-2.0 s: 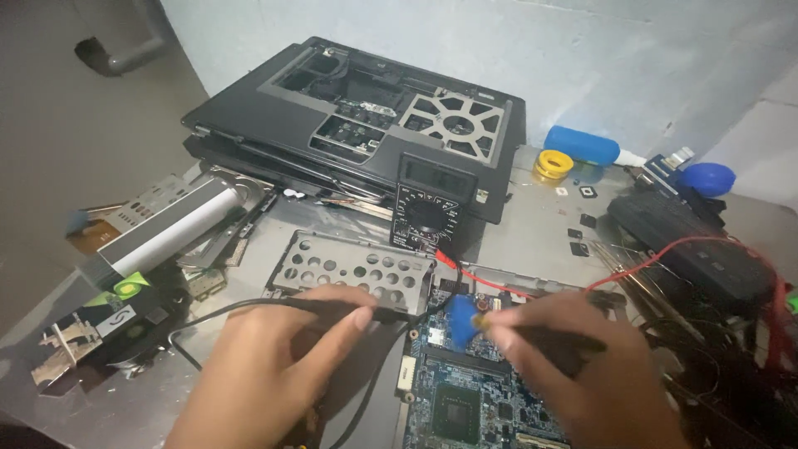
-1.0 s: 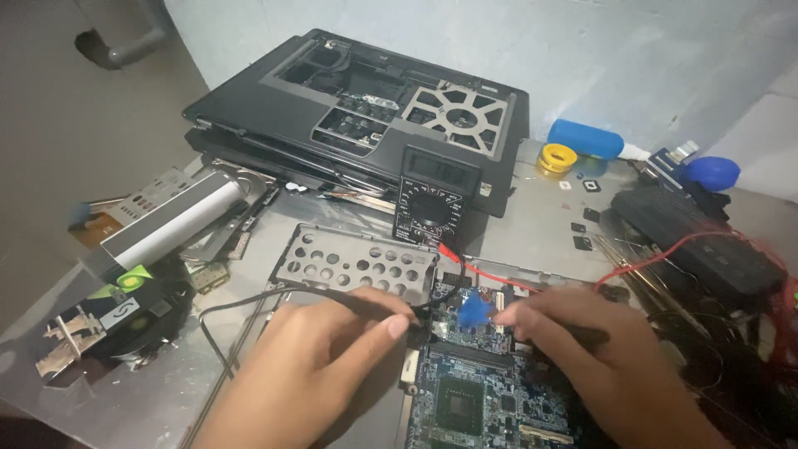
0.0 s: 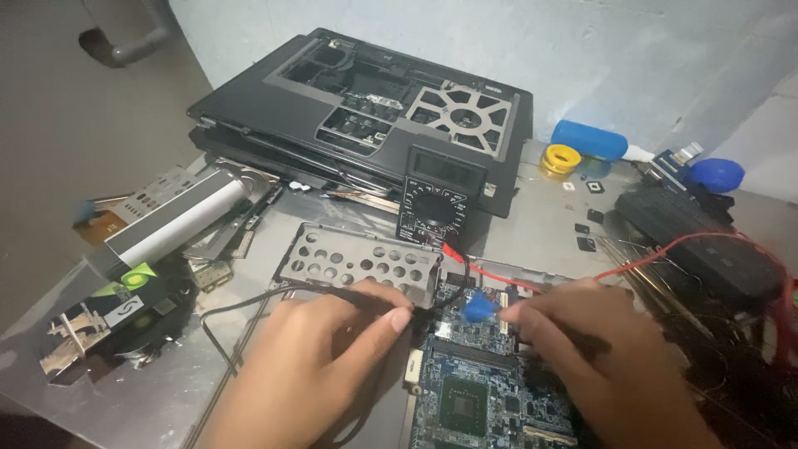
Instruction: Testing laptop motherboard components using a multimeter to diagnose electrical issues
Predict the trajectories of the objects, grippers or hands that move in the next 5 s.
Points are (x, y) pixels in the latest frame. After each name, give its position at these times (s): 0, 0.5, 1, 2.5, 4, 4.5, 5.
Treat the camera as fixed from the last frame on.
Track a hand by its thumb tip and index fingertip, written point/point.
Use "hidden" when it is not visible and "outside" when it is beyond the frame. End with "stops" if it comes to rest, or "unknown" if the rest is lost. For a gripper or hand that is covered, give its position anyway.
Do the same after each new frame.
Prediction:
blue-bristled brush with black handle: (506, 313) (490, 331) (507, 308) (488, 315) (628, 286) stops
left hand: (397, 316)/(367, 360) (396, 316)/(372, 356) (397, 315)/(383, 349) (396, 316)/(362, 359) (401, 314)/(327, 361) (399, 312)/(325, 363) (406, 316)/(377, 356)
right hand: (516, 322)/(506, 325) (512, 327)/(488, 330) (520, 322)/(502, 316) (510, 331)/(484, 324) unknown

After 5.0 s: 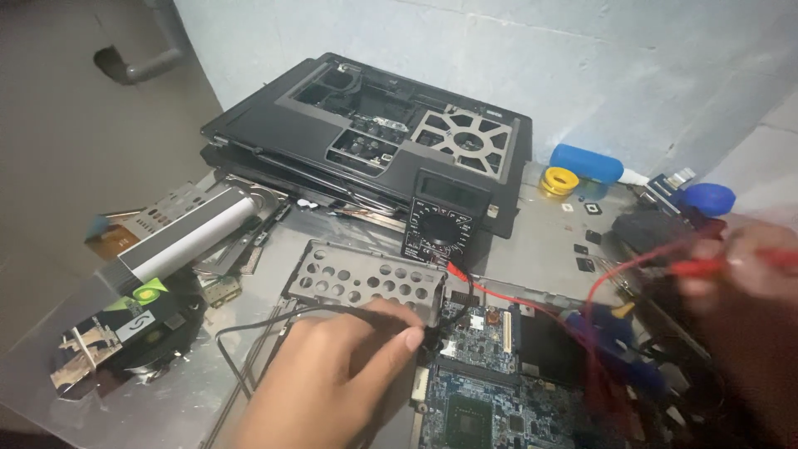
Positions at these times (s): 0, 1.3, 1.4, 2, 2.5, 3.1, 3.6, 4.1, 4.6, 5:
red multimeter probe: (729, 263) (534, 345) (534, 345) (532, 349) (536, 359) stops
left hand: (414, 332)/(385, 371) (420, 331)/(401, 373) (420, 331)/(404, 375) (417, 332)/(399, 370) (420, 332)/(420, 351) (420, 332)/(400, 376) (419, 333)/(397, 377) (418, 333)/(412, 359) (418, 333)/(389, 381) (415, 334)/(420, 345)
right hand: (725, 253)/(716, 263) (511, 354)/(513, 341) (510, 353)/(513, 343) (512, 357)/(514, 348) (504, 366)/(517, 369) (505, 365)/(518, 369) (504, 366)/(517, 372) (503, 368)/(526, 377) (503, 370)/(523, 377) (503, 369)/(520, 372)

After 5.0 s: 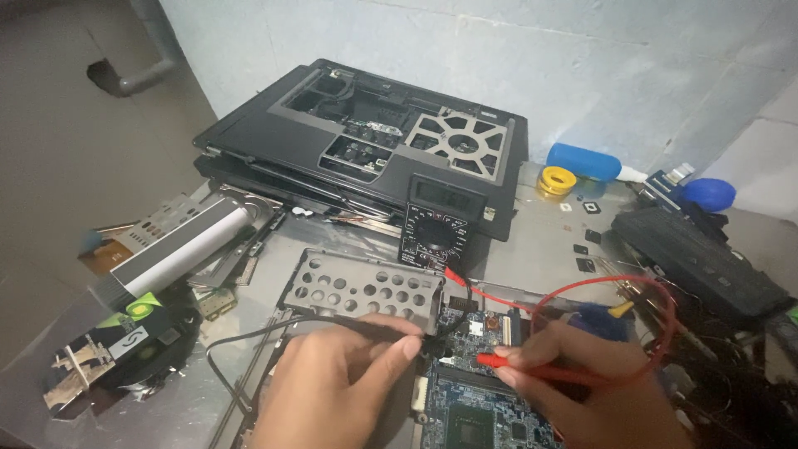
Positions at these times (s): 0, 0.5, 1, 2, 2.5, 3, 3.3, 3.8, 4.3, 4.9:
left hand: (410, 342)/(416, 354) (410, 345)/(417, 357) (406, 344)/(420, 350) (407, 343)/(418, 352) (409, 342)/(415, 359) (407, 341)/(414, 359) (408, 341)/(399, 383) (405, 342)/(416, 350) stops

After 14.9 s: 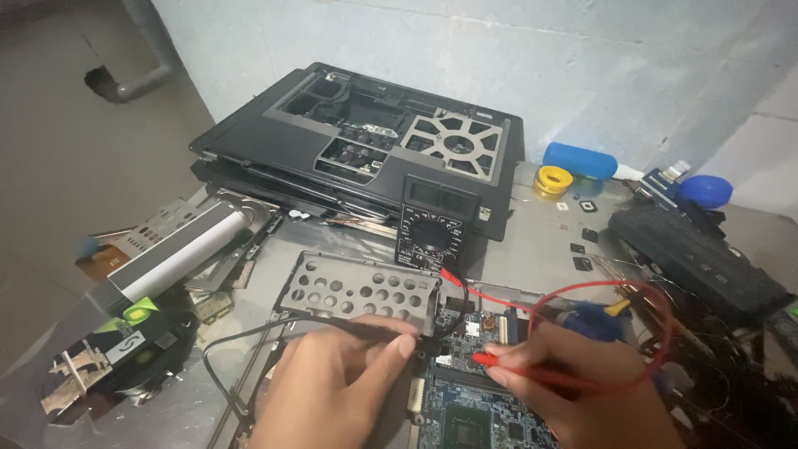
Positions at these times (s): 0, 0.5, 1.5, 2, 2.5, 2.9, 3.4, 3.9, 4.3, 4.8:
red multimeter probe: (530, 370) (530, 371) (531, 362) (532, 341) (531, 347) (532, 351) (533, 348) (531, 351) stops
right hand: (498, 376)/(514, 384) (499, 375)/(512, 381) (507, 373)/(504, 362) (525, 330)/(521, 359) (516, 339)/(523, 365) (517, 343)/(532, 373) (525, 336)/(528, 364) (518, 346)/(522, 358) (513, 354)/(526, 371) (512, 350)/(524, 368)

